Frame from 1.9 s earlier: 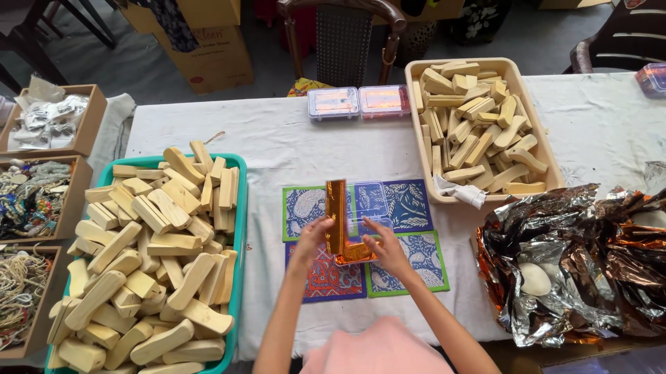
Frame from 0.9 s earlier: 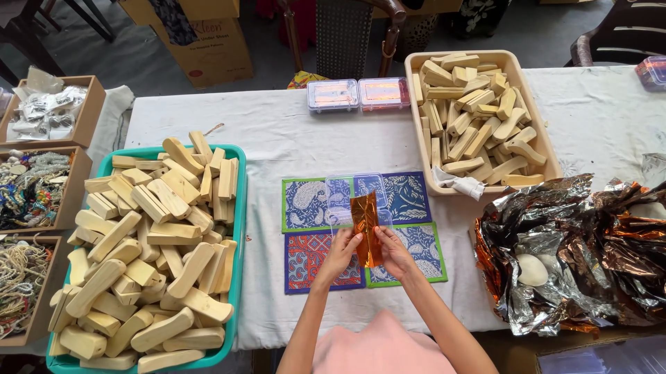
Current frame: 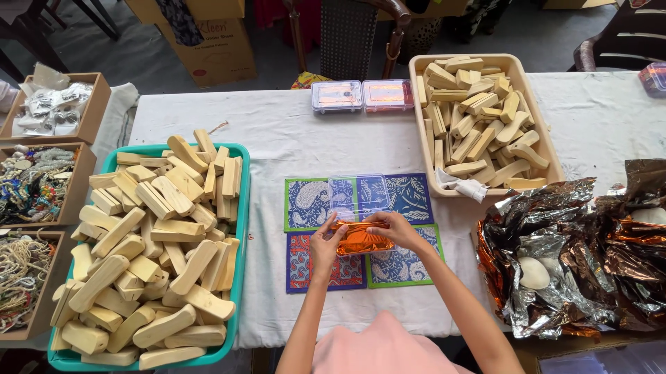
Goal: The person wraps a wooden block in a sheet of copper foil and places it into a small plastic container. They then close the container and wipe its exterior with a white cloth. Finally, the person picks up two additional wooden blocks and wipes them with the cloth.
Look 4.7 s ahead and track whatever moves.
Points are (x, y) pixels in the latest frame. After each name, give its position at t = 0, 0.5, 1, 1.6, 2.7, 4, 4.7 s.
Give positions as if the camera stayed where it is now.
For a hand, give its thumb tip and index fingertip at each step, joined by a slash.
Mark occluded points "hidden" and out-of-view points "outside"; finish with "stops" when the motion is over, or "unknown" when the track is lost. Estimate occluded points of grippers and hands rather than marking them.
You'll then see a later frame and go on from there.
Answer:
left hand: (345, 226)/(335, 213) (339, 219)/(339, 214) (340, 219)/(337, 213) (355, 229)/(354, 217) (340, 229)/(337, 225) (348, 222)/(337, 211) (332, 228)/(327, 220)
right hand: (367, 230)/(363, 223) (363, 225)/(360, 217) (362, 222)/(362, 216) (371, 221)/(369, 210) (381, 228)/(384, 218) (382, 214)/(396, 194) (399, 212)/(393, 211)

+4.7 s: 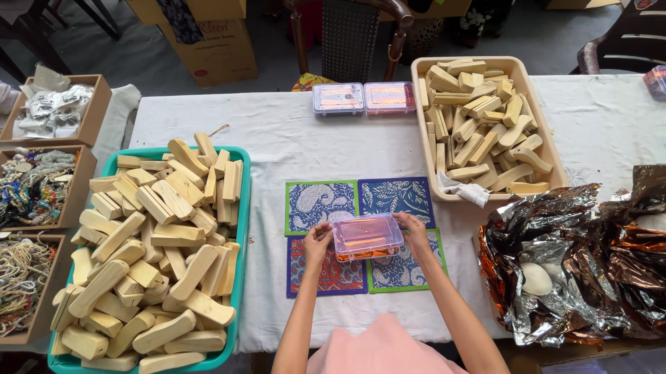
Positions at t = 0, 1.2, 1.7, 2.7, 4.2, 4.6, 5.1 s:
white cloth: (465, 191) (465, 191) (465, 191) (465, 191) (432, 181) (383, 246) (367, 227)
left hand: (332, 230)/(328, 223) (347, 242)/(346, 224) (360, 265)/(352, 227) (359, 263)/(352, 229) (349, 258)/(326, 231) (347, 256)/(327, 233) (334, 247)/(330, 235)
right hand: (401, 216)/(394, 215) (386, 237)/(384, 219) (375, 265)/(383, 219) (375, 265)/(383, 221) (441, 196)/(439, 190) (391, 231)/(393, 214) (338, 232)/(339, 208)

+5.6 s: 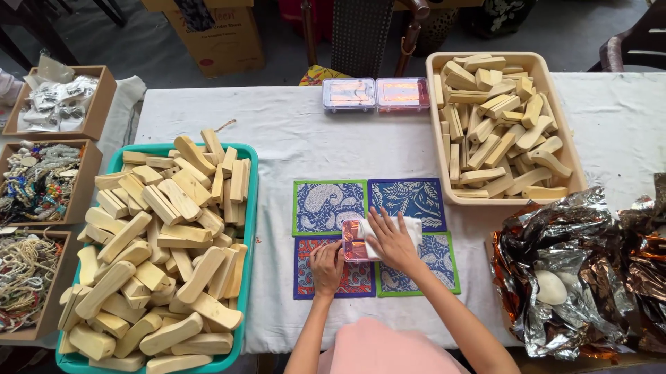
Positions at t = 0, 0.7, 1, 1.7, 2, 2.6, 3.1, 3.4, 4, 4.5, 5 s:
white cloth: (398, 235) (393, 231) (372, 244) (378, 242) (406, 229) (398, 239) (381, 243) (393, 232) (382, 242) (389, 232) (386, 224)
left hand: (342, 250)/(340, 241) (341, 249)/(340, 242) (338, 250)/(336, 245) (346, 251)/(338, 243) (355, 255)/(341, 237) (347, 251)/(339, 234) (349, 252)/(339, 237) (351, 252)/(339, 235) (349, 252)/(339, 236) (351, 241)/(337, 230) (364, 249)/(338, 229)
right hand: (367, 240)/(367, 214) (366, 237)/(366, 212) (345, 250)/(346, 224) (349, 250)/(349, 224) (377, 231)/(381, 207) (370, 238)/(374, 214) (351, 251)/(350, 226) (376, 231)/(383, 206) (359, 241)/(369, 217) (365, 231)/(368, 208) (350, 218)/(359, 222)

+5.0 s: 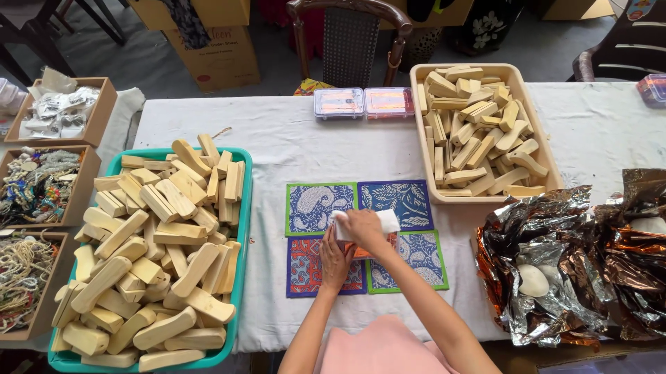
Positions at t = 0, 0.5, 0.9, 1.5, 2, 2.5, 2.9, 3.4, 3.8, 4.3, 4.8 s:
copper foil-wrapped block: (360, 203) (360, 203) (360, 203) (360, 203) (360, 203) (377, 220) (365, 212) (347, 190) (311, 142) (289, 97) (280, 84)
small clear plastic container: (365, 238) (362, 237) (368, 237) (368, 237) (368, 237) (370, 237) (365, 233) (351, 216) (315, 168) (292, 128) (280, 106)
white cloth: (377, 221) (386, 223) (390, 228) (444, 210) (470, 178) stops
left hand: (356, 245)/(331, 225) (356, 248)/(330, 227) (354, 238)/(337, 223) (351, 242)/(334, 228) (351, 242)/(334, 229) (350, 241)/(334, 224) (350, 245)/(332, 226) (329, 233)/(322, 232) (295, 184)/(288, 184) (320, 151)/(274, 146) (311, 127)/(272, 114)
right hand: (342, 215)/(351, 219) (370, 213)/(378, 219) (393, 224)/(395, 207) (454, 195)/(457, 185) (447, 204)/(460, 195) (397, 251)/(399, 243) (395, 240)/(395, 236) (390, 212)/(389, 210) (381, 215)/(388, 199) stops

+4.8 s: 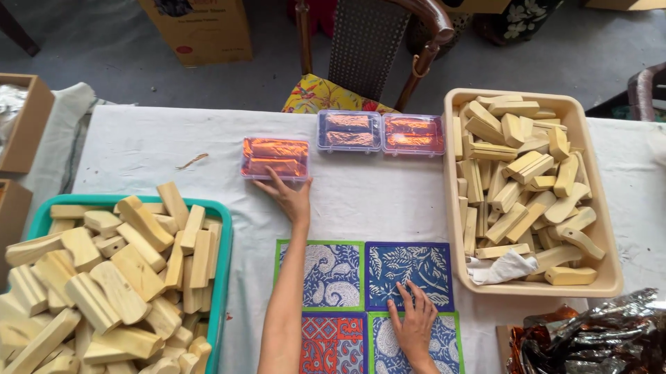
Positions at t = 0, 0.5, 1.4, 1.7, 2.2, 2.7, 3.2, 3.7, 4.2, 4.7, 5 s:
copper foil-wrapped block: (277, 150) (281, 119) (291, 121) stops
small clear plastic container: (276, 160) (279, 129) (284, 127) (291, 131) stops
white cloth: (502, 268) (502, 268) (502, 268) (502, 268) (502, 268) (502, 268) (502, 261) (477, 261) (366, 329) stops
left hand: (313, 179)/(264, 165) (313, 152)/(267, 134) (321, 154)/(306, 127) (332, 158)/(326, 132) (382, 333)/(368, 302) (395, 358)/(386, 328) (386, 364)/(378, 335) (380, 354)/(372, 328) (371, 334)/(369, 314) stops
right hand: (389, 304)/(400, 285) (389, 303)/(400, 283) (389, 303)/(401, 283) (388, 302)/(400, 282) (394, 304)/(405, 285) (399, 334)/(408, 313) (479, 292)/(505, 274) (492, 287)/(487, 267) (473, 291)/(469, 270) (484, 242)/(496, 232) (460, 231)/(495, 209)

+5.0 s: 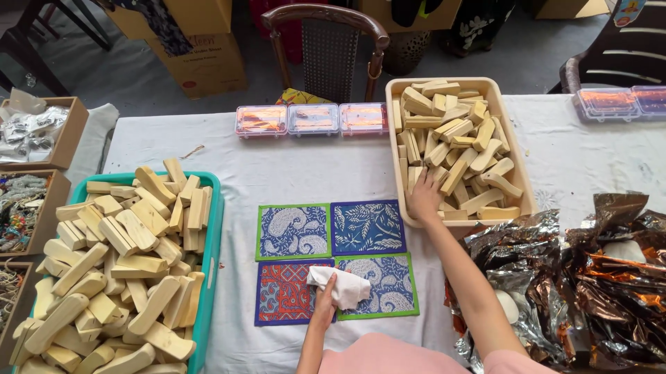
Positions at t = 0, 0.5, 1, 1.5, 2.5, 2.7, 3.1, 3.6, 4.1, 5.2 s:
white cloth: (341, 285) (341, 285) (338, 288) (327, 292) (328, 281) (341, 272) (334, 262) (343, 270) (357, 272) (365, 252)
pale wooden block: hidden hidden (485, 179) (377, 235) (313, 264) stops
pale wooden block: hidden hidden (501, 164) (391, 225) hidden hidden hidden (335, 253) (342, 271) (364, 273)
left hand: (334, 274)/(338, 266) (333, 273)/(337, 265) (330, 277)/(334, 267) (318, 281)/(323, 275) (321, 281)/(318, 266) (314, 271)/(303, 256) (297, 284)/(290, 273) (295, 282)/(289, 273) (294, 282)/(289, 273) (355, 300)/(356, 288)
right hand: (406, 188)/(430, 165) (411, 198)/(430, 168) (503, 175)/(488, 162) (381, 236)/(376, 232) (337, 279)/(345, 258) (345, 274)/(356, 250) (335, 277)/(332, 255) (344, 269)/(347, 251) (357, 261)/(355, 264) (374, 258)/(363, 255)

